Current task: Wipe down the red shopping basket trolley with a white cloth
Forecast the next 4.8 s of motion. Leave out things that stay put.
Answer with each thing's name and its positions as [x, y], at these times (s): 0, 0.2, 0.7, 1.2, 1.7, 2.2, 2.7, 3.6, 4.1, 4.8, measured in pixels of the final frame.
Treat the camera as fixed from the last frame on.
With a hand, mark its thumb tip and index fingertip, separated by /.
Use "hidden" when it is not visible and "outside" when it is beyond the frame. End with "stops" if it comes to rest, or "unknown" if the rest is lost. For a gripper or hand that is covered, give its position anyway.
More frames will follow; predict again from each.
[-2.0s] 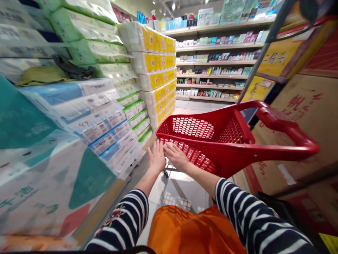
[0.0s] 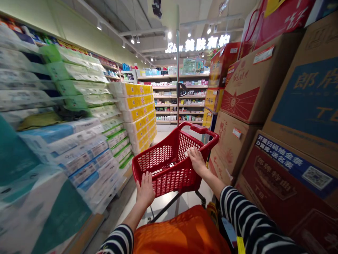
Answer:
red shopping basket trolley: [172, 164] [171, 160] [173, 157] [175, 155] [176, 156] [175, 155] [172, 154] [172, 154] [171, 153] [170, 159]
white cloth: [189, 152] [177, 160] [176, 161] [179, 165] [183, 172] [182, 171] [170, 172] [173, 171] [169, 172] [150, 185]
left hand: [152, 190]/[151, 173] [157, 190]/[155, 173] [159, 194]/[158, 176] [163, 192]/[163, 175] [163, 189]/[165, 173] [155, 184]/[157, 171] [151, 184]/[155, 171] [153, 185]/[156, 172] [152, 184]/[155, 170] [153, 190]/[157, 186]
right hand: [191, 157]/[187, 152] [180, 164]/[176, 159] [178, 167]/[174, 161] [180, 172]/[176, 166] [182, 179]/[177, 173] [182, 178]/[177, 172] [170, 181]/[167, 175] [174, 179]/[171, 174] [174, 180]/[169, 174] [155, 195]/[147, 186]

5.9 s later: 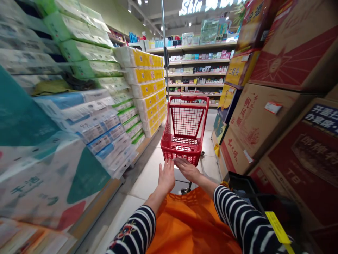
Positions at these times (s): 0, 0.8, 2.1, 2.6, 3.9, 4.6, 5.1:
red shopping basket trolley: [184, 132] [186, 133] [184, 133] [184, 133] [184, 134] [185, 139] [188, 141]
white cloth: [176, 160] [186, 159] [167, 154] [163, 152] hidden [195, 145] [211, 145]
left hand: [170, 175]/[172, 161] [180, 176]/[181, 162] [161, 170]/[163, 156] [157, 168]/[159, 155] [167, 168]/[169, 154] [170, 159]/[174, 149] [180, 167]/[184, 154]
right hand: [181, 168]/[173, 163] [194, 169]/[186, 164] [173, 163]/[166, 157] [167, 162]/[161, 156] [176, 164]/[170, 158] [198, 154]/[193, 146] [214, 152]/[208, 144]

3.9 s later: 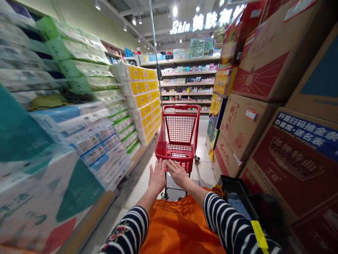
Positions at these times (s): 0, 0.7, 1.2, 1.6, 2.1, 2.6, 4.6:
red shopping basket trolley: [177, 141] [178, 145] [181, 148] [180, 148] [178, 148] [179, 147] [181, 144]
white cloth: hidden [188, 151] [203, 150] [180, 156] [200, 152] [195, 155] [201, 154]
left hand: [162, 175]/[164, 161] [164, 166]/[168, 156] [174, 174]/[178, 160] [172, 174]/[176, 161] [177, 177]/[179, 164] [176, 172]/[180, 159] [179, 160]/[177, 148]
right hand: [170, 171]/[164, 165] [192, 159]/[186, 152] [206, 157]/[200, 150] [185, 163]/[179, 155] [203, 158]/[197, 150] [201, 161]/[194, 153] [204, 162]/[198, 154]

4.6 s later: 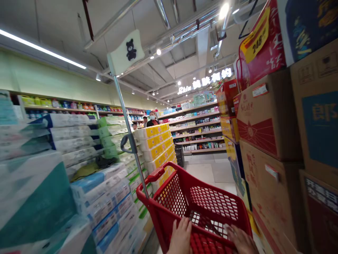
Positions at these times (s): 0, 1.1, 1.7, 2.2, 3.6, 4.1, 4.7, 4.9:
red shopping basket trolley: [196, 213] [188, 218] [195, 228] [198, 222] [193, 218] [194, 216] [193, 215] [192, 213]
white cloth: [228, 230] [207, 218] hidden hidden hidden hidden hidden hidden
left hand: [195, 248]/[192, 221] [168, 232]/[171, 211] [219, 247]/[216, 219] [198, 243]/[195, 219] [190, 223]/[193, 217] [167, 211]/[171, 202] [166, 207]/[171, 201] [172, 209]/[177, 202]
right hand: [236, 248]/[223, 229] [211, 234]/[208, 213] [225, 239]/[215, 223] unknown

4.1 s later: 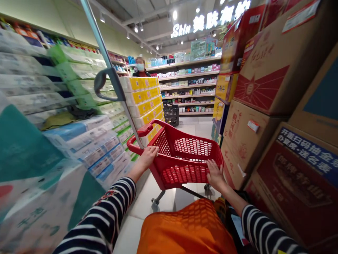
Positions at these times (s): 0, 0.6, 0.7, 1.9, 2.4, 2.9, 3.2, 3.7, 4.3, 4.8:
red shopping basket trolley: [181, 157] [179, 157] [179, 155] [171, 156] stops
white cloth: hidden hidden hidden [200, 161] [173, 159] [201, 162] [200, 157] [193, 164] [208, 156] [190, 162]
left hand: [157, 154]/[161, 148] [156, 152]/[160, 148] [161, 153]/[166, 149] [173, 160]/[175, 155] [163, 164]/[164, 155] [164, 164]/[166, 153] [164, 165]/[166, 153] [193, 165]/[192, 161] [173, 159]/[173, 151] [161, 164]/[161, 152]
right hand: [211, 173]/[206, 161] [208, 173]/[203, 158] [208, 172]/[202, 156] [203, 170]/[197, 159] [173, 165]/[173, 157] [201, 166]/[199, 161] [200, 163]/[195, 157] [201, 157]/[195, 151] [212, 162]/[206, 154] [193, 167]/[187, 162]

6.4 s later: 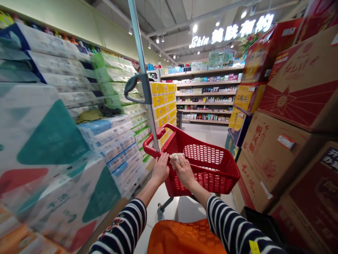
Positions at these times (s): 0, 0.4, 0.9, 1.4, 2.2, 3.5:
white cloth: [176, 159] [174, 159] [184, 162] [229, 172] [208, 169] [175, 178]
left hand: [165, 166]/[167, 154] [155, 171]/[155, 157] [169, 174]/[172, 158] [173, 171]/[175, 157] [175, 173]/[176, 157] [169, 186]/[169, 174]
right hand: [178, 167]/[174, 160] [178, 166]/[172, 161] [188, 173]/[182, 164] [228, 181]/[226, 170] [210, 180]/[205, 168] [179, 190]/[171, 184]

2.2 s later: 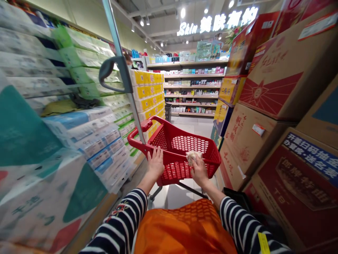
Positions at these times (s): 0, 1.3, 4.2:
white cloth: [193, 158] [162, 169] hidden
left hand: [161, 164]/[162, 149] [156, 177]/[156, 166] unknown
right hand: [194, 168]/[191, 158] [166, 180]/[158, 175] unknown

